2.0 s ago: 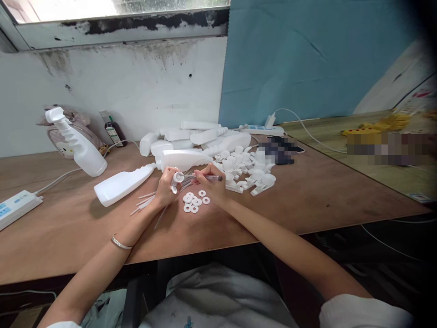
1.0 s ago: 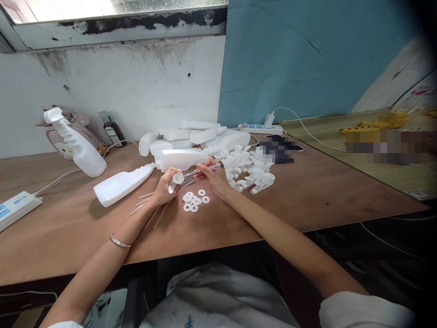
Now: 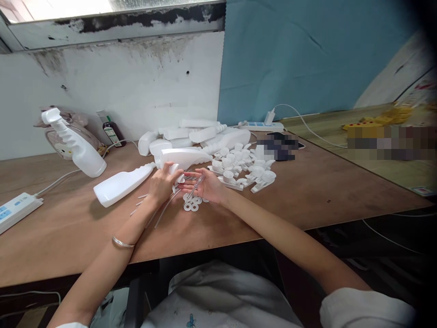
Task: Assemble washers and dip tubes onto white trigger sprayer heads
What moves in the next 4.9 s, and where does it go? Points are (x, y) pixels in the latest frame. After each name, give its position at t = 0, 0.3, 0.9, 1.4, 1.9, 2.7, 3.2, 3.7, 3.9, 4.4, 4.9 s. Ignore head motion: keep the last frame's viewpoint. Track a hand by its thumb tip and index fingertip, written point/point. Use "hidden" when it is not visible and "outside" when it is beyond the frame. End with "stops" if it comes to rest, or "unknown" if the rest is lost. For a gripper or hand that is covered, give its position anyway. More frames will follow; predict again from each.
white trigger sprayer head: (178, 180) (177, 179) (176, 177) (174, 176) (179, 179) (182, 178) (182, 178) (199, 171) (205, 165) (205, 168) (209, 170)
slim metal tool: (197, 184) (197, 190) (200, 190) (203, 196) (209, 206) (195, 187) (201, 196) stops
white ring washer: hidden hidden hidden (188, 188) (191, 192) (186, 177) hidden hidden hidden hidden hidden
left hand: (178, 180)/(181, 173) (175, 177)/(182, 172) (175, 178)/(182, 172) (171, 179)/(177, 171) (178, 182)/(181, 173) (185, 182)/(182, 177) (185, 182)/(184, 173) (180, 181)/(184, 178) (180, 182)/(184, 180) stops
right hand: (195, 171)/(186, 173) (194, 172)/(185, 174) (195, 173)/(186, 176) (194, 178)/(190, 183) (190, 187)/(188, 192) (196, 185)/(194, 179) (192, 180)/(186, 179) (199, 169)/(200, 166) (202, 167)/(204, 163) (201, 168)/(201, 165) (188, 183)/(187, 183)

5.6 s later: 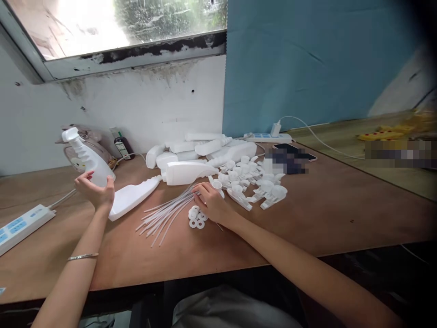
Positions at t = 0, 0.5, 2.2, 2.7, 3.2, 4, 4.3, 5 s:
white plastic bottle: (96, 168) (94, 168) hidden hidden (152, 165) (181, 190) (180, 184) (173, 187)
white trigger sprayer head: (70, 136) (69, 136) hidden hidden (208, 143) (230, 173) (230, 173) (223, 179)
left hand: (109, 176)/(94, 174) (110, 184)/(103, 186) unknown
right hand: (197, 195)/(192, 194) (197, 195)/(192, 196) (196, 197)/(191, 199) (197, 196)/(192, 198) (196, 192)/(196, 173) (222, 168)/(222, 170) (222, 164)/(219, 167) (216, 168)/(208, 167)

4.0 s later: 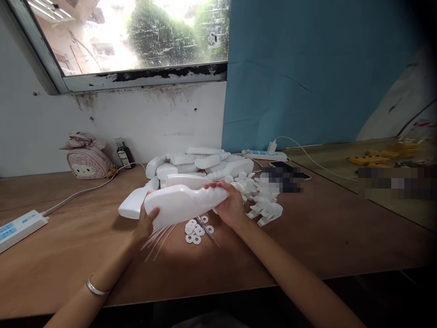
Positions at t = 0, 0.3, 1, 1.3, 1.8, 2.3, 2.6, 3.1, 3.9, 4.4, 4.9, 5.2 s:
white plastic bottle: (180, 203) (180, 198) (173, 199) (169, 201) (128, 189) (111, 193) (119, 195) (123, 195) stops
white trigger sprayer head: (227, 190) (227, 189) (221, 193) (218, 195) (214, 198) (213, 197) (214, 196) (217, 192) (220, 189) (196, 192) (180, 202) (182, 206)
translucent dip tube: hidden hidden hidden hidden (186, 174) (181, 195) (179, 201) (176, 205) (174, 210) (242, 248) (243, 249) (245, 252)
left hand: (159, 204)/(160, 194) (152, 193)/(158, 181) (153, 194)/(154, 186) (149, 192)/(156, 189) (104, 185)/(112, 182) (109, 191)/(96, 189) (112, 192)/(102, 187) (103, 186)/(106, 187) (95, 189)/(94, 186) (125, 181)/(124, 174) (191, 210)/(190, 202) (192, 212)/(190, 207)
right hand: (220, 183)/(220, 186) (220, 180)/(217, 182) (214, 183)/(206, 181) (211, 187)/(204, 183) (227, 179)/(222, 182) (222, 181)/(219, 186) (221, 181)/(217, 187) (220, 182)/(216, 187) (205, 192)/(208, 189) (200, 195)/(193, 205) (191, 209)/(190, 222) (190, 210)/(191, 226)

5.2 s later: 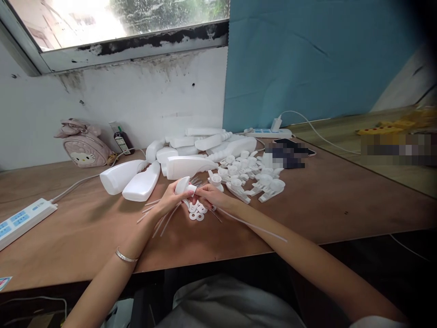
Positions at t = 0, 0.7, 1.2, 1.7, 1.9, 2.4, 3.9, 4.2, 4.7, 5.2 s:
translucent dip tube: (247, 225) (246, 224) (245, 225) (242, 226) (237, 225) (236, 225) hidden hidden hidden hidden
left hand: (195, 191)/(193, 187) (196, 194)/(192, 186) (197, 194)/(192, 187) (194, 192)/(190, 184) (190, 188)/(185, 178) (192, 189)/(187, 181) stops
right hand: (193, 189)/(194, 204) (193, 191)/(193, 205) (193, 189)/(194, 204) (191, 194)/(192, 202) (189, 196)/(192, 196) (189, 194)/(190, 188) (193, 196)/(191, 191) (192, 194)/(192, 190) (191, 194)/(192, 190) (193, 193)/(197, 195)

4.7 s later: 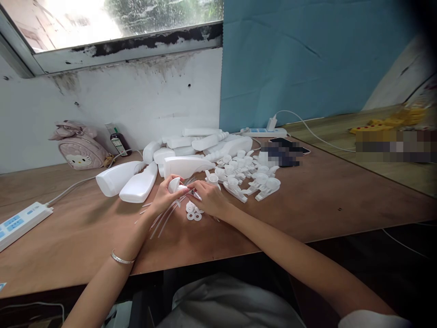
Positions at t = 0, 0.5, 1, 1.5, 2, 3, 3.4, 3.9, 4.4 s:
left hand: (189, 189)/(183, 183) (191, 192)/(185, 185) (191, 193)/(185, 185) (192, 198)/(187, 184) stops
right hand: (188, 194)/(189, 191) (189, 193)/(194, 195) (188, 194)/(189, 198) (188, 196)/(189, 200) (188, 196)/(190, 202) stops

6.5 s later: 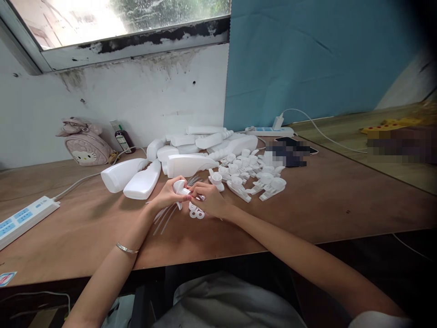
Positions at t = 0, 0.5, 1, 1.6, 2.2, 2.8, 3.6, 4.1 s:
slim metal tool: (201, 198) (201, 198) (201, 198) (201, 198) (201, 198) (201, 198) (206, 201) (202, 176)
white trigger sprayer head: (180, 189) (181, 189) (167, 180) (163, 178) (141, 172) (156, 177) (176, 191) (176, 189)
translucent dip tube: hidden hidden (222, 233) (166, 195) (170, 161) (173, 194) hidden hidden
left hand: (192, 198)/(185, 189) (192, 199)/(185, 189) (178, 183)/(172, 178) (164, 173)/(163, 172) (135, 164)/(142, 165) (152, 164)/(158, 170) (183, 179)/(184, 185) (182, 179)/(181, 185)
right hand: (190, 196)/(194, 203) (189, 197)/(196, 203) (189, 200)/(201, 207) (200, 173)/(201, 177) (201, 172)/(204, 179) (195, 189)/(193, 188) (199, 195)/(194, 181) (204, 179)/(209, 161)

